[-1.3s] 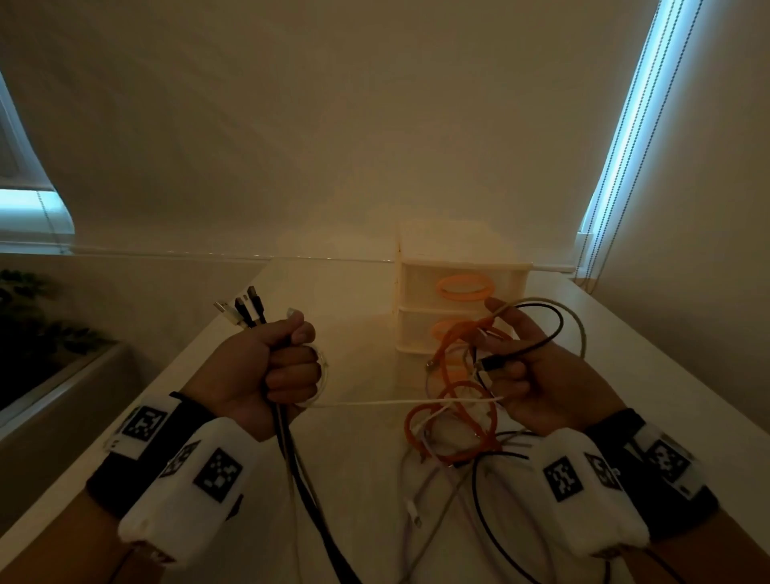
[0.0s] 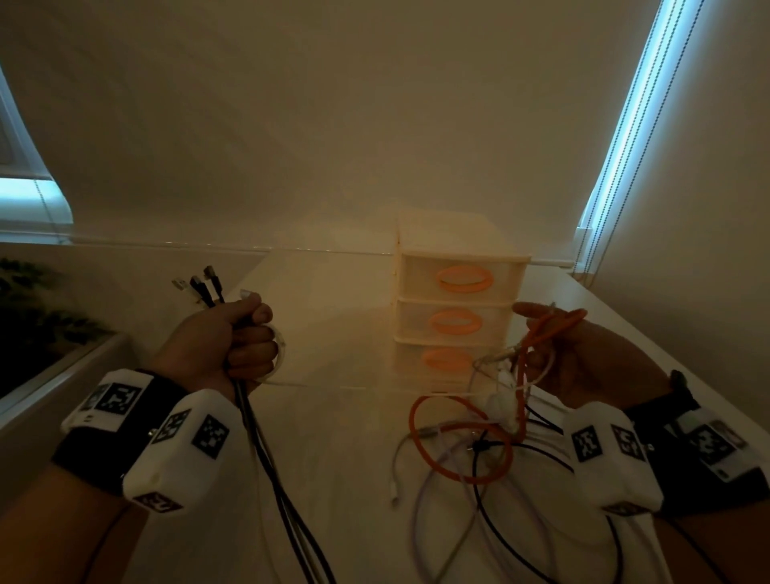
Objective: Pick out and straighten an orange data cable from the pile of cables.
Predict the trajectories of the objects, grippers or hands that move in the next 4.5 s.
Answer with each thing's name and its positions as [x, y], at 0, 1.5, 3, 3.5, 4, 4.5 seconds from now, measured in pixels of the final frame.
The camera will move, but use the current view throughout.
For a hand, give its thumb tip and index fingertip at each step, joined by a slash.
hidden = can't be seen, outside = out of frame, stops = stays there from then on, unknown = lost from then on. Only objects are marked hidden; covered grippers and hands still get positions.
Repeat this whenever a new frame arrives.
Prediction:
bundle of black and white cables: [253, 427] [242, 477] [295, 409] [357, 446] [326, 428] [314, 440]
thin white cable: [361, 390] [362, 330] [335, 369] [395, 411] [371, 385] [374, 388]
tangle of orange, black and pale cables: [487, 440] [479, 398] [443, 474] [473, 472] [461, 475] [478, 465]
left hand: [262, 294]/[258, 319] [228, 305]/[227, 326] [258, 272]/[268, 293] [391, 347]/[385, 389] [307, 303]/[312, 329] [317, 300]/[316, 328]
right hand: [530, 318]/[506, 306] [508, 252]/[460, 241] [372, 387]/[361, 411] [426, 343]/[422, 364] [397, 385]/[389, 400] [438, 367]/[433, 388]

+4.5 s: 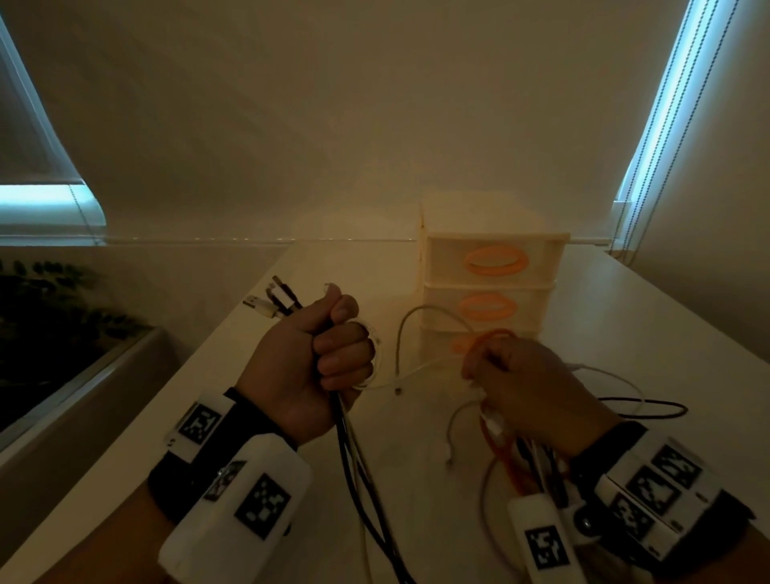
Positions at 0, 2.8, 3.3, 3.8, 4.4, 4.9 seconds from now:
bundle of black and white cables: [344, 434] hidden [390, 436] hidden hidden hidden
thin white cable: [403, 378] hidden [394, 352] hidden hidden hidden
tangle of orange, black and pale cables: [517, 458] [539, 452] stops

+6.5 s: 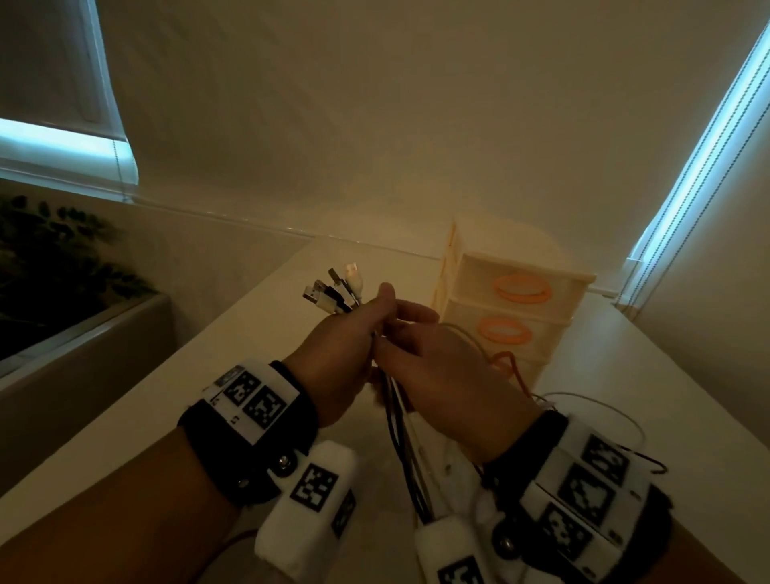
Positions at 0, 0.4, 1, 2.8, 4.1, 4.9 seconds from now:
bundle of black and white cables: [395, 415] [374, 370] hidden hidden [407, 350] hidden
thin white cable: [411, 440] [360, 331] hidden hidden hidden hidden
left hand: [387, 283]/[427, 321] [363, 271]/[372, 321] unknown
right hand: [371, 333]/[368, 358] [364, 335]/[359, 371] unknown

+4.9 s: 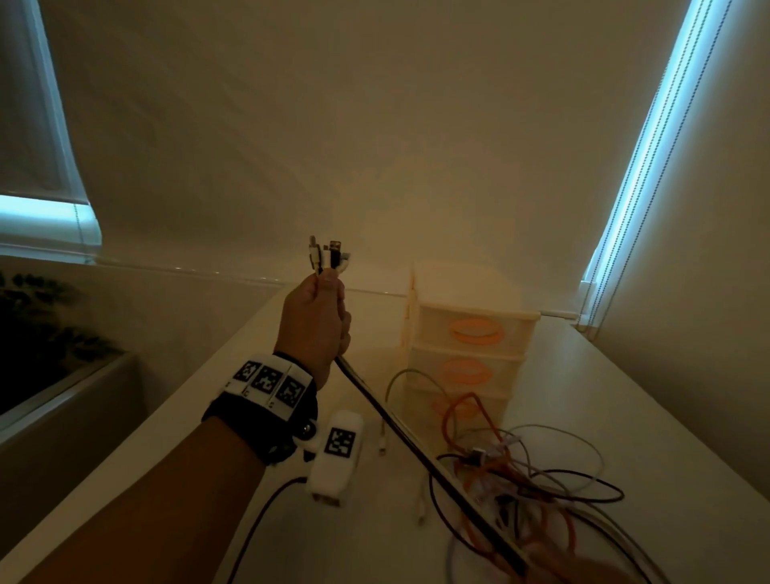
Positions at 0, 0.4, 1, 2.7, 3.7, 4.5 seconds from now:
beige cable with white plug: hidden hidden hidden hidden [372, 520] [358, 532]

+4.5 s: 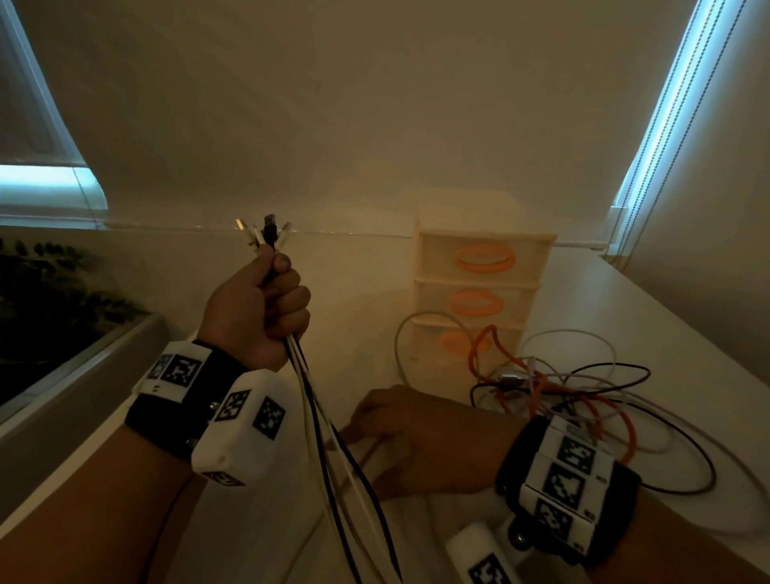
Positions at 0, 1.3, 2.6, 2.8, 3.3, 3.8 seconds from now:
bundle of black and white cables: [306, 385] [337, 400] [363, 397] [374, 402] [377, 411] [354, 397]
beige cable with white plug: [361, 464] [372, 348] [378, 417] [388, 413] [397, 422] [406, 420]
left hand: [271, 249]/[280, 269] [343, 290]/[360, 302] [378, 286]/[407, 292] [403, 298]/[425, 301] [406, 300]/[432, 307] [334, 274]/[381, 285]
right hand: [368, 492]/[331, 443] [419, 375]/[404, 374] [403, 400]/[384, 366] [398, 392]/[386, 374] [413, 358]/[418, 368] [433, 350]/[443, 362]

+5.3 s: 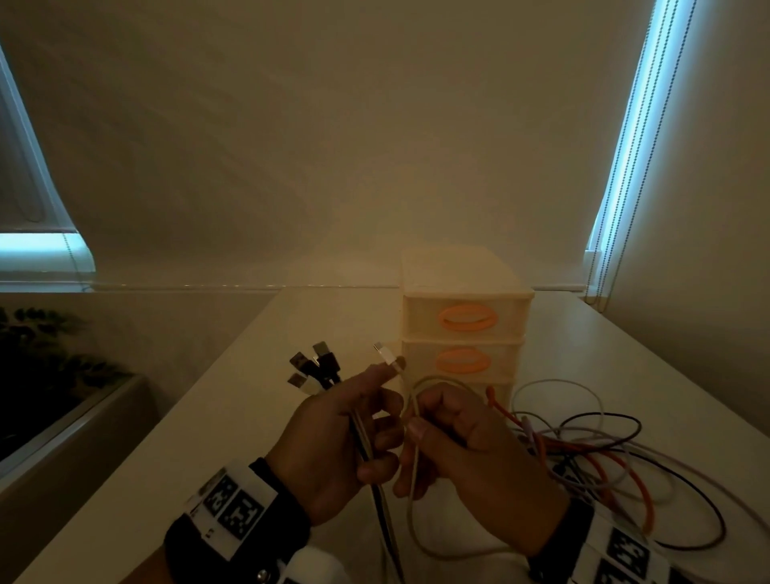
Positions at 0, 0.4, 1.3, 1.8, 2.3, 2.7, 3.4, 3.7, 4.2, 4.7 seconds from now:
bundle of black and white cables: [377, 488] [383, 493] [354, 478] [366, 461] [357, 479] [341, 490] [380, 519] [380, 513] [378, 512] [329, 486]
tangle of orange, black and pale cables: [577, 464] [577, 464] [577, 464] [577, 464] [577, 464] [577, 464] [577, 464] [577, 464] [577, 464] [518, 512]
beige cable with white plug: [411, 512] [420, 511] [377, 455] [392, 411] [390, 434] [399, 443] [405, 440] [406, 420] [416, 450] [384, 429]
left hand: [387, 376]/[412, 375] [397, 380]/[432, 392] [398, 395]/[398, 432] [356, 360]/[374, 374] [352, 355]/[347, 374] [359, 358]/[350, 382] [359, 377]/[377, 404] [365, 379]/[385, 398] [352, 370]/[360, 385] [281, 352]/[277, 357]
right hand: [413, 421]/[407, 424] [404, 426]/[397, 432] [442, 399]/[448, 420] [426, 435]/[411, 440] [438, 431]/[439, 455] [454, 425]/[464, 447] [432, 451]/[432, 465] [442, 441]/[432, 447] [447, 430]/[435, 422] [496, 502]/[476, 482]

